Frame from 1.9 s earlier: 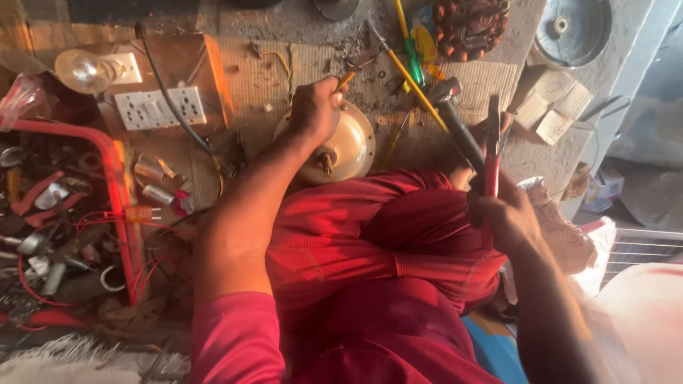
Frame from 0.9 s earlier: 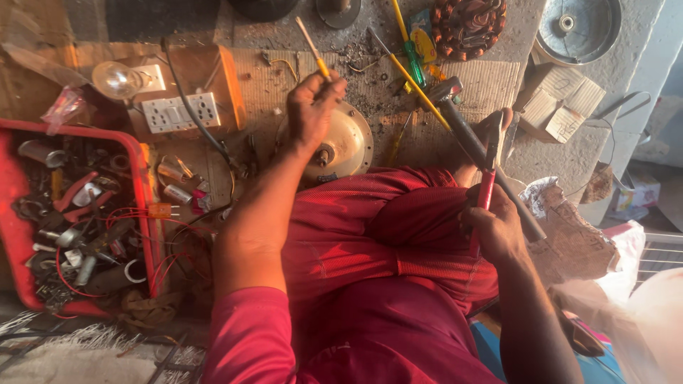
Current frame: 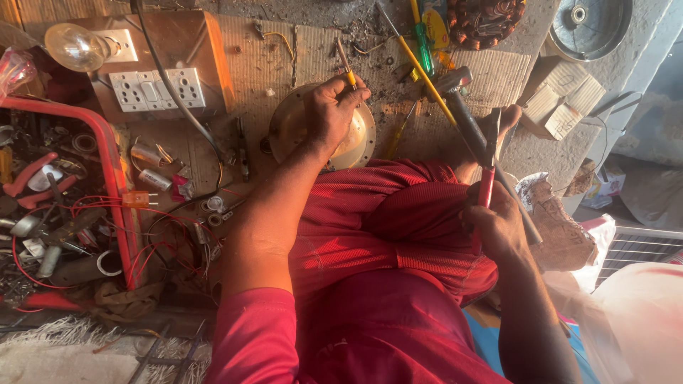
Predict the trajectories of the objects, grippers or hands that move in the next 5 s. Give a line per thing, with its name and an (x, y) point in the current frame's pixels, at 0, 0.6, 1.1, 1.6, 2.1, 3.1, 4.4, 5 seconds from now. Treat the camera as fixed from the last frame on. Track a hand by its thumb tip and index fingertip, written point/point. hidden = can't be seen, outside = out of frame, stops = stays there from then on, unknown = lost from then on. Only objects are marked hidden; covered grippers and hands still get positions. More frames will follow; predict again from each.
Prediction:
small yellow-handled screwdriver: (350, 76) (413, 107) (398, 98) (392, 102) (395, 104) hidden hidden hidden
red-handled pliers: (489, 174) (484, 173) (481, 170) (480, 168) (479, 167) (455, 171) (518, 160) (518, 164)
gold ceiling fan motor housing: (323, 130) (323, 130) (323, 130) (323, 130) (323, 130) (323, 130) (354, 118) (304, 131)
left hand: (365, 92)/(364, 89) (410, 128)/(411, 119) (399, 115)/(402, 106) (400, 119)/(400, 113) (402, 120)/(402, 116) (406, 138)/(412, 128) (348, 91)/(324, 52) (324, 151)/(269, 122)
right hand: (468, 211)/(470, 195) (463, 214)/(467, 194) (461, 212)/(467, 193) (460, 211)/(465, 185) (460, 212)/(464, 186) (446, 187)/(447, 179) (493, 181)/(501, 168) (496, 161)/(511, 156)

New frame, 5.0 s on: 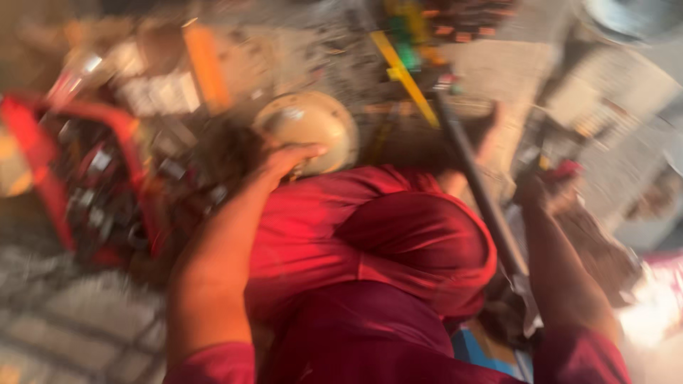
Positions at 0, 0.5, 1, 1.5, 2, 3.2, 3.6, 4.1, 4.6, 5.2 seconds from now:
small yellow-handled screwdriver: hidden (568, 184) (636, 225) (565, 244) hidden hidden hidden hidden hidden hidden
red-handled pliers: (566, 170) (604, 179) outside (600, 253) hidden hidden hidden hidden hidden hidden
gold ceiling fan motor housing: (306, 133) (307, 138) (288, 141) (311, 133) (313, 137) (263, 127) (269, 125) (173, 180) (158, 282) (260, 221)
large black spool: outside outside outside outside outside outside outside (499, 95) (360, 158) hidden
left hand: (319, 154)/(279, 125) (291, 135)/(263, 119) (305, 152)/(302, 153) (313, 143)/(320, 153) (301, 126)/(314, 150) (308, 137)/(288, 116) (309, 106)/(311, 113) (182, 160)/(188, 168) (138, 262)/(132, 260) (281, 225)/(279, 225)
right hand: (536, 165)/(558, 160) (561, 188)/(587, 176) (626, 237)/(657, 235) (556, 258)/(553, 254) (505, 244)/(502, 237) (208, 2)/outside outside (530, 210)/(537, 164) (345, 192)/(343, 171) (380, 137)/(387, 122)

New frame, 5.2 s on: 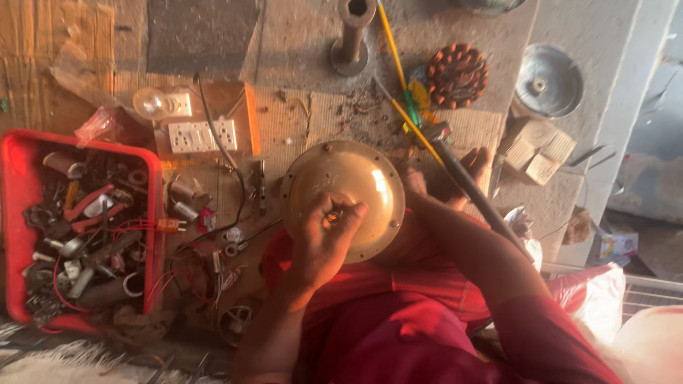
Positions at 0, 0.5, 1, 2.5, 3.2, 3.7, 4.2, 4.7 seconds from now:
small yellow-handled screwdriver: hidden (443, 185) (453, 194) (433, 204) (423, 183) (433, 187) (384, 225) (376, 216)
gold ceiling fan motor housing: (343, 201) (361, 201) (356, 208) (356, 201) (349, 201) (359, 195) stops
left hand: (358, 207)/(350, 211) (362, 218)/(353, 205) (391, 238)/(346, 185) (378, 229)/(351, 195) (359, 219)/(352, 200) (352, 217)/(351, 201) (342, 209)/(340, 198) (337, 207)/(335, 187)
right hand: (383, 176)/(387, 166) (441, 187)/(447, 184) (453, 200)/(463, 199) (412, 221)/(417, 207) (406, 193)/(406, 178) (419, 193)/(421, 180) (392, 240)/(389, 225) (383, 225)/(380, 213)

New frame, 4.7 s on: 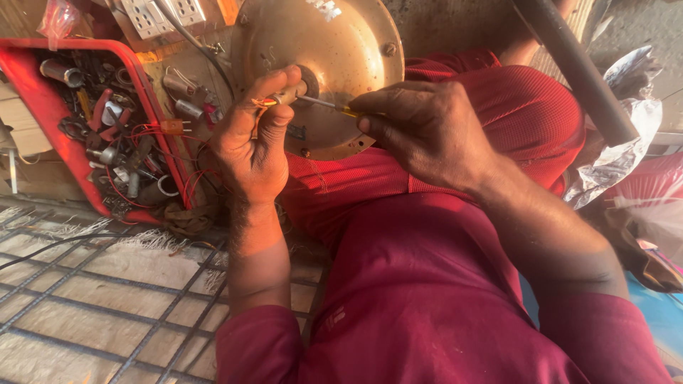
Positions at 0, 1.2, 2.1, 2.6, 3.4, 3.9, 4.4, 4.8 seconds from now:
small yellow-handled screwdriver: (348, 110) (344, 105) (336, 106) (343, 111) (336, 102) (345, 92) (343, 99) (344, 88)
left hand: (287, 106)/(280, 76) (289, 108)/(282, 80) (293, 106)/(276, 75) (294, 102)/(276, 75) (288, 116)/(265, 86) (285, 125)/(281, 96) (285, 126)/(268, 87) (297, 114)/(271, 92)
right hand: (361, 123)/(354, 104) (362, 122)/(355, 98) (349, 128)/(340, 106) (357, 115)/(345, 103) (361, 113)/(348, 100) (363, 92)/(357, 82) (358, 104)/(353, 93) (364, 95)/(354, 74)

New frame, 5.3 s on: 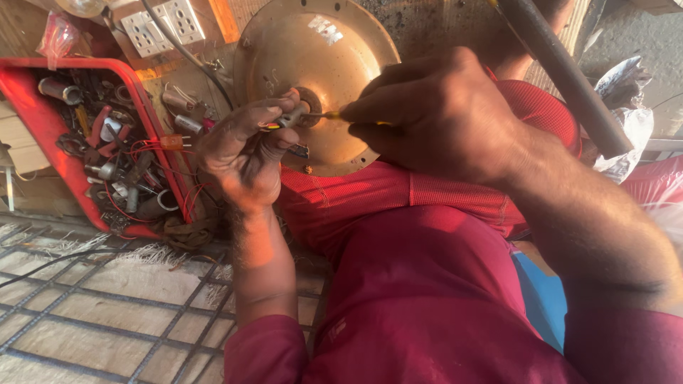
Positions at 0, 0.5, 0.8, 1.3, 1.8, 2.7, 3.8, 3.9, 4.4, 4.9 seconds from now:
small yellow-handled screwdriver: (334, 115) (347, 106) (333, 111) (349, 110) (337, 114) (353, 119) (346, 139) (344, 141) (340, 130) (348, 134)
left hand: (295, 134)/(276, 111) (305, 127)/(278, 107) (298, 122)/(278, 100) (304, 130)/(280, 107) (298, 125)/(280, 102) (293, 125)/(284, 106) (300, 122)/(281, 105) (300, 123)/(278, 106) (300, 128)/(290, 93) (302, 125)/(290, 97)
right hand: (357, 125)/(347, 109) (368, 113)/(360, 92) (359, 120)/(352, 113) (373, 119)/(364, 99) (368, 129)/(354, 110) (370, 135)/(362, 108) (353, 158)/(353, 135) (358, 157)/(353, 143) (358, 163)/(346, 125) (359, 151)/(349, 122)

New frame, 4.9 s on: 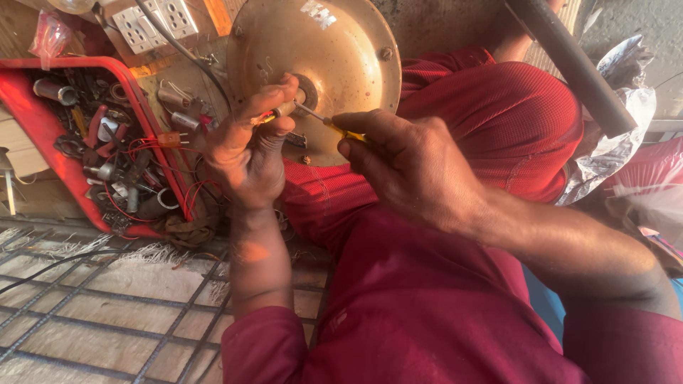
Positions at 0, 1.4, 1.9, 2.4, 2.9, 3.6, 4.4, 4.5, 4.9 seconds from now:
small yellow-handled screwdriver: (337, 128) (347, 126) (365, 122) (323, 125) (323, 97) (346, 97) (405, 116) (404, 122) (361, 104)
gold ceiling fan motor housing: (314, 78) (312, 78) (308, 83) (311, 93) (301, 95) (294, 107) (299, 117) (292, 120) (304, 101)
left hand: (291, 121)/(277, 93) (295, 124)/(265, 101) (300, 126)/(274, 106) (303, 124)/(288, 102) (302, 126)/(284, 100) (302, 138)/(281, 104) (298, 133)/(282, 110) (277, 141)/(272, 122) (311, 118)/(322, 115)
right hand: (349, 145)/(338, 116) (345, 132)/(346, 95) (378, 145)/(369, 119) (309, 126)/(309, 108) (315, 109)/(322, 95) (329, 118)/(334, 107) (366, 130)/(369, 132) (366, 136)/(370, 136) (326, 154)/(327, 109)

